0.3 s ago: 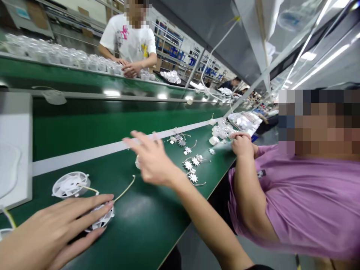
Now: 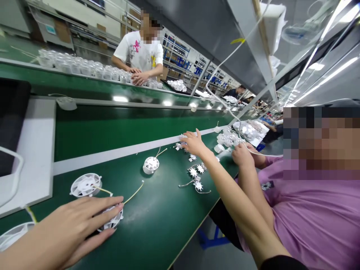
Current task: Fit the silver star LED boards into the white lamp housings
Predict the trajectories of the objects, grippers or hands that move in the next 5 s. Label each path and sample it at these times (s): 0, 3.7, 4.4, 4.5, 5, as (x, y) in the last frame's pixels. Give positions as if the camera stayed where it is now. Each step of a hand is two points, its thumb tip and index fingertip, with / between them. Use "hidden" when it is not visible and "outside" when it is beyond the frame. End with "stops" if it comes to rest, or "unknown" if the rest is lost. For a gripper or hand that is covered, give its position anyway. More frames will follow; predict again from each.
white round lamp housing: (110, 215) (93, 234) stops
left hand: (109, 220)/(126, 211) (118, 194)/(111, 196) (112, 213)/(119, 191) (111, 210)/(120, 192) (111, 206)/(121, 197)
right hand: (185, 143)/(180, 142) (131, 176)/(110, 168) (103, 214)/(111, 211) (104, 217)/(106, 215) (115, 206)/(115, 218)

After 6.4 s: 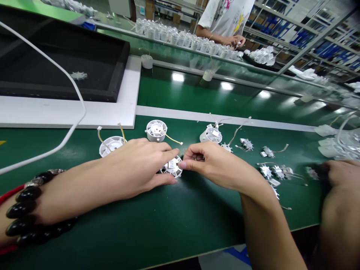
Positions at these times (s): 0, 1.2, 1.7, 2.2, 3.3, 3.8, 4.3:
white round lamp housing: (172, 167) (169, 167) (174, 150) (182, 137) (182, 168) (180, 149) (175, 151)
silver star LED board: (173, 165) (170, 164) (175, 154) (183, 148) (182, 158) (181, 157) (174, 164)
left hand: (174, 178)/(175, 158) (183, 175)/(178, 163) (178, 157)/(178, 145) (173, 148)/(188, 138) (189, 167)/(194, 159) (176, 158)/(197, 148) (184, 168)/(194, 140)
right hand: (178, 162)/(189, 171) (186, 170)/(196, 174) (184, 155)/(190, 164) (185, 154)/(194, 161) (195, 161)/(198, 171) (191, 157)/(194, 168) (193, 164)/(194, 174)

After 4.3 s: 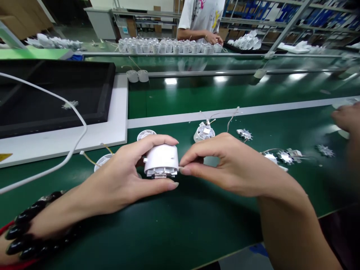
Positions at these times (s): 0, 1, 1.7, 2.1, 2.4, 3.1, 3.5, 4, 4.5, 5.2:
white round lamp housing: (161, 160) (151, 145) (151, 142) (152, 145) (154, 150) (147, 141) (151, 143) (152, 151) (153, 151) (143, 161)
silver star LED board: (161, 173) (154, 159) (152, 155) (152, 157) (154, 161) (151, 154) (154, 155) (155, 156) (154, 155) (144, 160)
left hand: (173, 175)/(177, 146) (166, 157)/(163, 131) (170, 161)/(158, 131) (169, 165)/(161, 134) (170, 168)/(164, 139) (167, 155)/(154, 127) (169, 160)/(158, 131) (165, 160)/(163, 137) (174, 166)/(159, 138) (157, 175)/(165, 156)
right hand: (181, 169)/(183, 180) (176, 150)/(180, 162) (171, 146)/(177, 159) (172, 155)/(175, 165) (177, 147)/(177, 159) (175, 145)/(173, 155) (172, 144)/(175, 160) (170, 136)/(173, 147) (172, 137)/(168, 145) (167, 148)/(167, 157)

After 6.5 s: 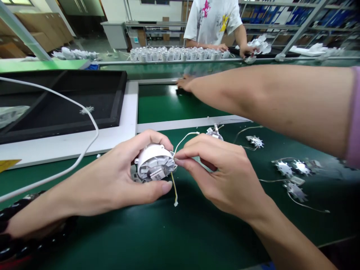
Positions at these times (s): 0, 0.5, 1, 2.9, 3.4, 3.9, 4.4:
white round lamp housing: (155, 162) (153, 158) (217, 198) (203, 121) (203, 132) (194, 138) (191, 139)
silver star LED board: (156, 170) (153, 169) (218, 196) (203, 117) (203, 129) (196, 135) (192, 135)
white round lamp housing: hidden hidden (166, 165) hidden (186, 189) stops
left hand: (176, 181)/(170, 156) (174, 176)/(173, 140) (168, 181)/(172, 159) unknown
right hand: (181, 156)/(174, 166) (179, 169)/(168, 167) (213, 203)/(204, 179) (218, 102)/(219, 110) (208, 101)/(209, 108) (204, 123)/(204, 120) (203, 136)/(200, 142)

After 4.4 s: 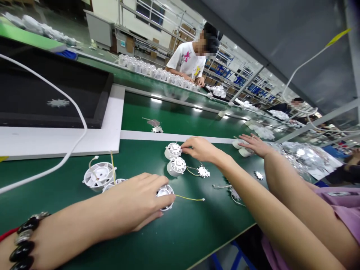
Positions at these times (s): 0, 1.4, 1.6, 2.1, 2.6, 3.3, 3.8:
silver star LED board: hidden (163, 126) (157, 143) (169, 157) (171, 179) (171, 184) (172, 185)
left hand: (155, 207)/(168, 203) (143, 123)/(152, 121) (152, 133)/(167, 143) (169, 157)/(174, 153) (178, 181)/(187, 174) (179, 187)/(182, 180) (176, 195)/(172, 169)
right hand: (181, 150)/(178, 155) (148, 110)/(152, 116) (158, 139)/(160, 140) (230, 164)/(209, 141) (175, 174)/(180, 187) (176, 177)/(181, 193) (168, 191)/(182, 198)

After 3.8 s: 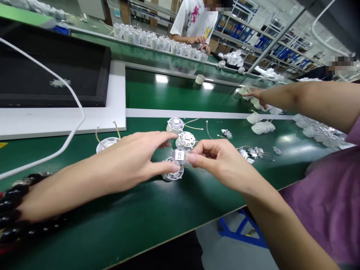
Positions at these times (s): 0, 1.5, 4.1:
white round lamp housing: (173, 170) (173, 170) (160, 132)
silver star LED board: (179, 156) (173, 168) (160, 128)
left hand: (184, 165)/(179, 142) (184, 178)/(182, 170) (175, 194)/(184, 179)
right hand: (175, 161)/(190, 168) (188, 166)/(183, 172) (232, 131)/(230, 136)

